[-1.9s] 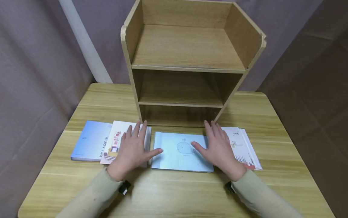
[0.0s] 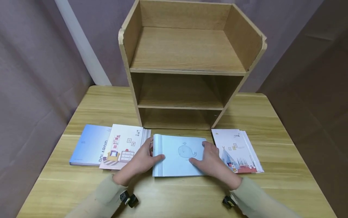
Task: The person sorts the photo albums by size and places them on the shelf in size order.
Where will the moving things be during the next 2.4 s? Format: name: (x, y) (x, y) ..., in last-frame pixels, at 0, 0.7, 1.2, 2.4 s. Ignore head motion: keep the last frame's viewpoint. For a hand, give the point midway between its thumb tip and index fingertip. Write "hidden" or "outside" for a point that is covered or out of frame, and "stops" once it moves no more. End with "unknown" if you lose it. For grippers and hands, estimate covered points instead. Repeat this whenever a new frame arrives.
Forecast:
light blue whale photo album: (181, 156) (177, 145) (178, 137) (190, 112)
left hand: (167, 146) (160, 136) (155, 129) (162, 118)
right hand: (203, 149) (207, 139) (206, 139) (225, 116)

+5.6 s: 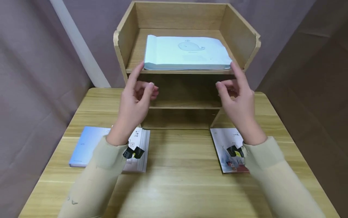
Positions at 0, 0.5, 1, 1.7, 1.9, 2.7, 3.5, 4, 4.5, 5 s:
white photo album with tent illustration: (231, 148) (231, 148) (231, 148) (225, 153) (223, 153) (218, 154) (208, 148) (199, 132) (194, 126) (183, 115)
left hand: (155, 75) (176, 124) (201, 150) (213, 154) (212, 153) (213, 154) (197, 151) (195, 145) (186, 139) (174, 126)
right hand: (229, 75) (232, 119) (243, 134) (242, 150) (240, 149) (237, 147) (226, 140) (220, 128) (215, 123) (206, 124)

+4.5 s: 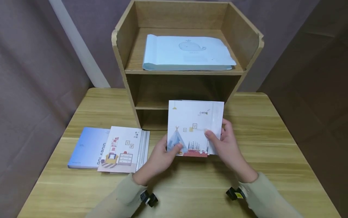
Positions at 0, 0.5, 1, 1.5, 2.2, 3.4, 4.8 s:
white photo album with tent illustration: (195, 128) (184, 117) (175, 105) (171, 105) (163, 98) (159, 90) (159, 90)
left hand: (187, 140) (175, 128) (165, 116) (163, 115) (158, 114) (158, 107) (126, 137)
right hand: (216, 125) (207, 126) (197, 118) (195, 115) (188, 110) (183, 98) (162, 146)

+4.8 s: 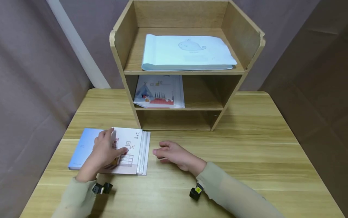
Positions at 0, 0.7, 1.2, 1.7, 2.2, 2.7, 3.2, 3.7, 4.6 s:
white photo album with yellow armchair illustration: (126, 151) (125, 150) (131, 154) (142, 157) (159, 159) (173, 149) (185, 137) (194, 119) (191, 110)
left hand: (126, 138) (125, 137) (130, 140) (138, 148) (157, 148) (168, 140) (178, 130) (188, 136) (182, 122)
right hand: (162, 147) (160, 146) (159, 150) (168, 148) (183, 150) (194, 150) (200, 144) (208, 127) (211, 120)

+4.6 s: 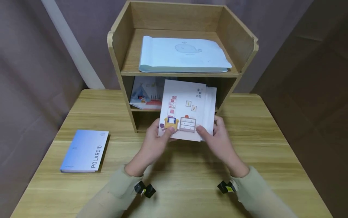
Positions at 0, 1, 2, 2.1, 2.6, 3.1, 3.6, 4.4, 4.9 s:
white photo album with yellow armchair illustration: (188, 111) (188, 105) (193, 95) stops
blue gradient Polaroid photo album: (85, 150) (85, 150) (85, 150) (85, 150) (85, 150) (85, 150) (85, 150) (93, 152) (107, 157)
left hand: (178, 123) (182, 117) (190, 108) (191, 109) (190, 108) (171, 130) (136, 134) (102, 141) (109, 144)
right hand: (207, 121) (209, 122) (211, 113) (210, 113) (209, 112) (195, 126) (175, 138) (163, 146) (150, 148)

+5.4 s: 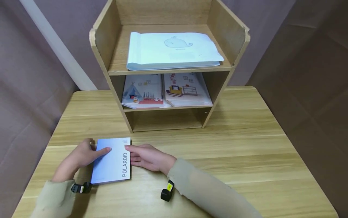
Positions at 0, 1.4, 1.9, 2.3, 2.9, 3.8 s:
blue gradient Polaroid photo album: (112, 160) (169, 143) (169, 142) (169, 141) (162, 130) (154, 123)
left hand: (108, 145) (162, 149) (164, 149) (165, 148) (158, 136) (152, 135)
right hand: (132, 149) (183, 132) (184, 131) (184, 131) (177, 139) (168, 137)

